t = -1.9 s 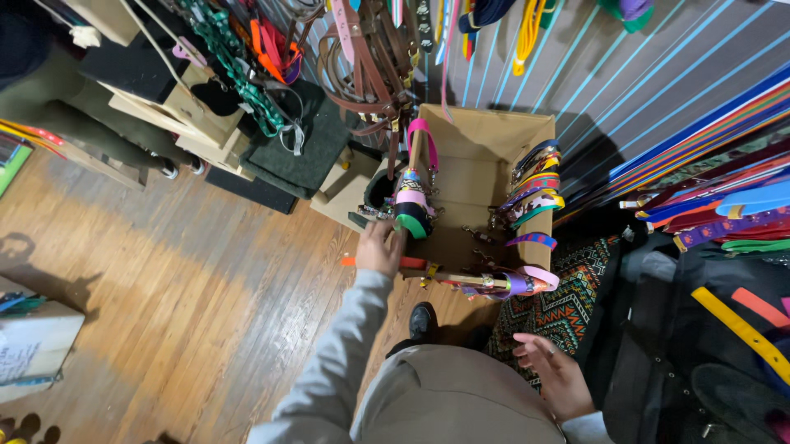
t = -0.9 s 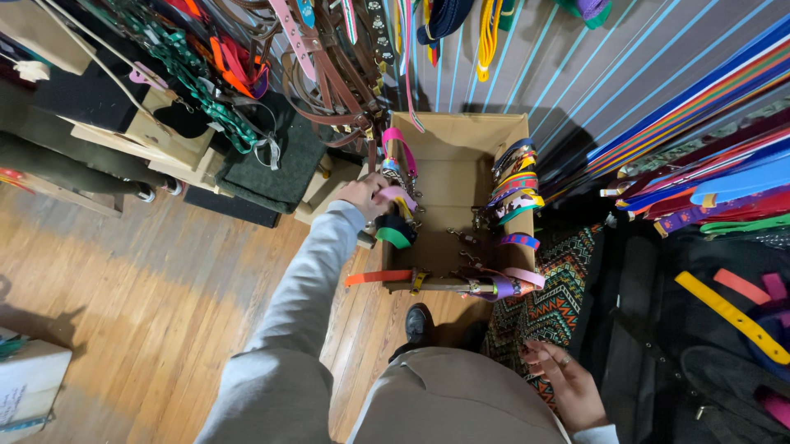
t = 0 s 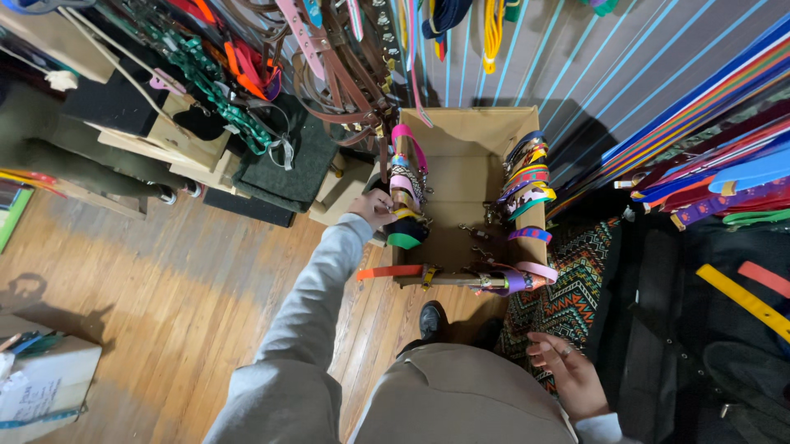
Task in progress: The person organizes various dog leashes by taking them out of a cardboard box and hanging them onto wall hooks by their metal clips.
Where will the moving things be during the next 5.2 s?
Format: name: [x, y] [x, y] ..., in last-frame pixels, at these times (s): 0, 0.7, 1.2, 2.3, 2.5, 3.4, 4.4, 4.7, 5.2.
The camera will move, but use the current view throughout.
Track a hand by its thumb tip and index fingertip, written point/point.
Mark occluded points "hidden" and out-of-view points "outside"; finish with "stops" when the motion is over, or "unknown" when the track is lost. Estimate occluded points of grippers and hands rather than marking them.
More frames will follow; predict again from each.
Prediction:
yellow leash with grey stripe: [405, 215] [299, 267] [387, 397] [555, 313] [557, 306] [655, 282] outside outside [748, 89]
left hand: [397, 218]/[390, 207] [299, 251]/[297, 269] [369, 396]/[397, 367] [574, 244]/[588, 229] [597, 232]/[610, 216] outside outside outside outside
right hand: [548, 345]/[532, 336] [544, 340]/[527, 337] [506, 356]/[488, 339] [570, 388]/[564, 391] [563, 380]/[556, 379] [597, 352]/[588, 347] unknown

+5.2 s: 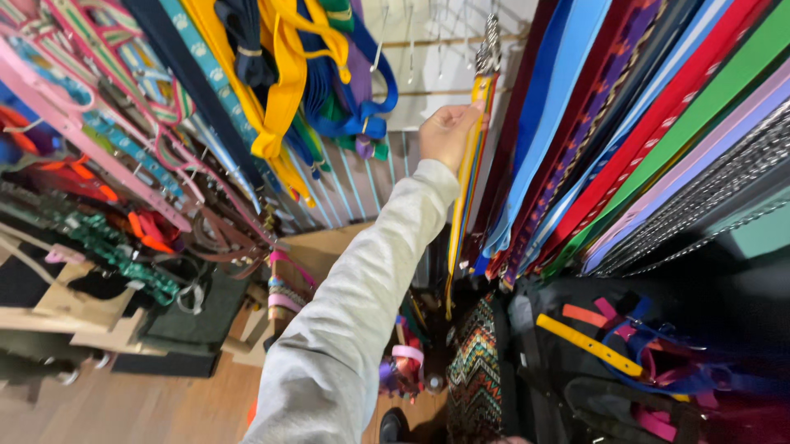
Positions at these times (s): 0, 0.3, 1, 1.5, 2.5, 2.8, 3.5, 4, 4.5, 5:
yellow leash with grey stripe: [463, 197] [453, 228] stops
left hand: [483, 101]/[473, 112] [436, 186]/[434, 189] [375, 295]/[374, 285] [384, 289]/[385, 277] [377, 302]/[381, 300] [359, 317]/[365, 302] [263, 299]/[263, 280] [273, 277]/[270, 272] [274, 286]/[271, 284] [279, 295]/[276, 296]

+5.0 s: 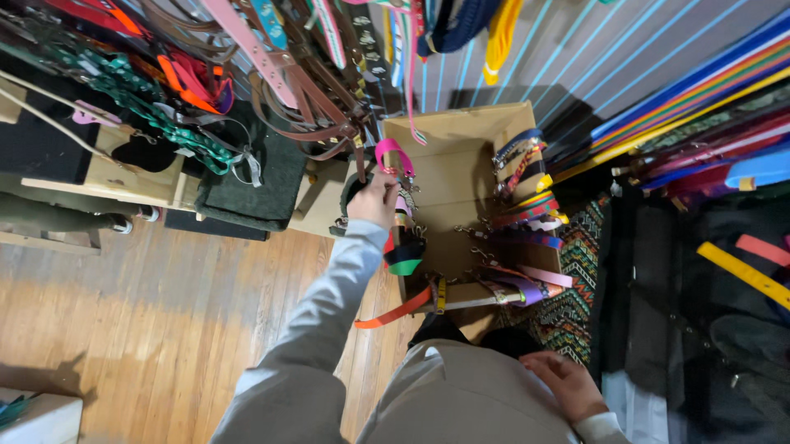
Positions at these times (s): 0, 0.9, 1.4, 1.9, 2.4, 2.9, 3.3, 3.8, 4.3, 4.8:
yellow paw-print leash: [439, 294] [442, 293] [483, 317] [511, 327] [532, 343] [587, 340] [653, 291] outside outside [785, 182]
left hand: [399, 188]/[393, 188] [432, 309]/[437, 290] [498, 328]/[463, 298] [480, 331]/[484, 320] [477, 251]/[496, 251] [586, 217]/[607, 229] outside outside outside outside
right hand: [533, 363]/[523, 362] [537, 336]/[531, 320] [551, 357]/[537, 319] [554, 361]/[543, 357] [565, 384]/[566, 385] [597, 380]/[593, 377] [631, 346]/[607, 336] [632, 339]/[608, 327] [634, 335]/[624, 334] [661, 341]/[626, 330]

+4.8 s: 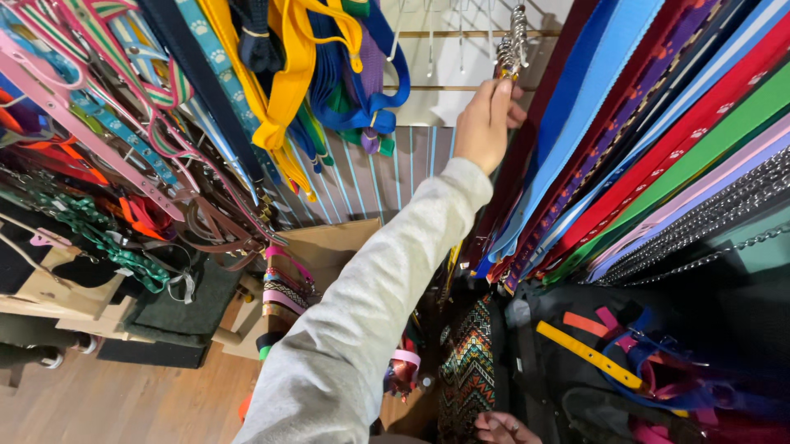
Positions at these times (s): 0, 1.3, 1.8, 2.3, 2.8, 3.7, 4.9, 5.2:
yellow paw-print leash: [456, 250] [478, 166] stops
purple leash with white pattern: hidden [387, 295] [342, 298] [406, 307] [455, 328] [446, 383] [441, 364] [445, 364]
orange and purple patterned leash: [384, 322] [384, 322] [333, 305] [422, 286] [466, 325] [456, 379] [483, 359] [476, 359]
red and green patterned leash: hidden [393, 288] [364, 287] [435, 282] [468, 318] [457, 374] [488, 369] [486, 367]
left hand: [504, 86]/[517, 100] [383, 306]/[382, 300] [366, 285]/[372, 284] [419, 277]/[414, 262] [452, 285]/[479, 279] [431, 256]/[454, 260] [461, 386]/[482, 373] [467, 403]/[465, 367]
right hand: [508, 420]/[484, 413] [441, 423]/[432, 419] [415, 366]/[414, 344] [433, 293]/[433, 281] [476, 366]/[472, 384] outside/[484, 443] [481, 368]/[461, 363] [477, 364]/[459, 363]

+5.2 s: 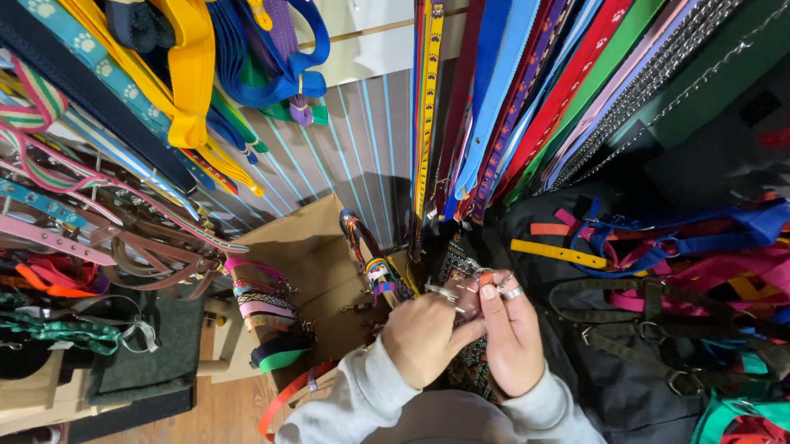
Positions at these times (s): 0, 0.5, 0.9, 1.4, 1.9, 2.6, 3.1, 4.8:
purple leash with white pattern: [462, 296] [453, 307] [454, 307] hidden [470, 156] [457, 35] [482, 84] [482, 84]
orange and purple patterned leash: [486, 281] [472, 274] [484, 276] [540, 314] [542, 327] [542, 303] [496, 295] [448, 99]
red and green patterned leash: [500, 284] [490, 280] [500, 286] [560, 325] [560, 340] [560, 314] [509, 301] hidden
left hand: [489, 324]/[475, 294] [448, 282]/[463, 264] [445, 254]/[469, 251] [453, 143]/[489, 163] outside/[494, 25] [432, 27]/[418, 53] [488, 269]/[520, 285] outside
right hand: [490, 285]/[472, 291] [477, 280]/[463, 278] [489, 284]/[472, 285] [546, 321]/[528, 305] [546, 332]/[528, 321] [545, 311]/[525, 294] [499, 302]/[480, 286] unknown

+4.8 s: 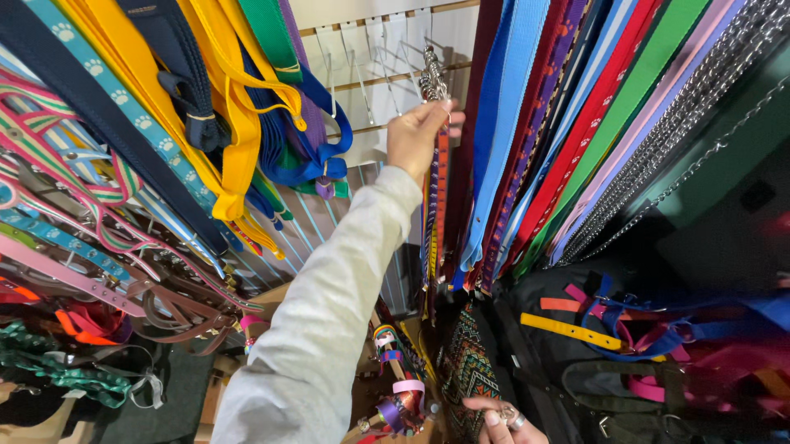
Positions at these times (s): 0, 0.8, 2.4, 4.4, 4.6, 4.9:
red and green patterned leash: hidden [494, 352] [479, 323] [428, 169] stops
left hand: [450, 103]/[456, 104] [451, 292]/[458, 280] [477, 327]/[492, 342] [418, 198]/[409, 191] [397, 293]/[394, 284] [374, 375]/[375, 369]

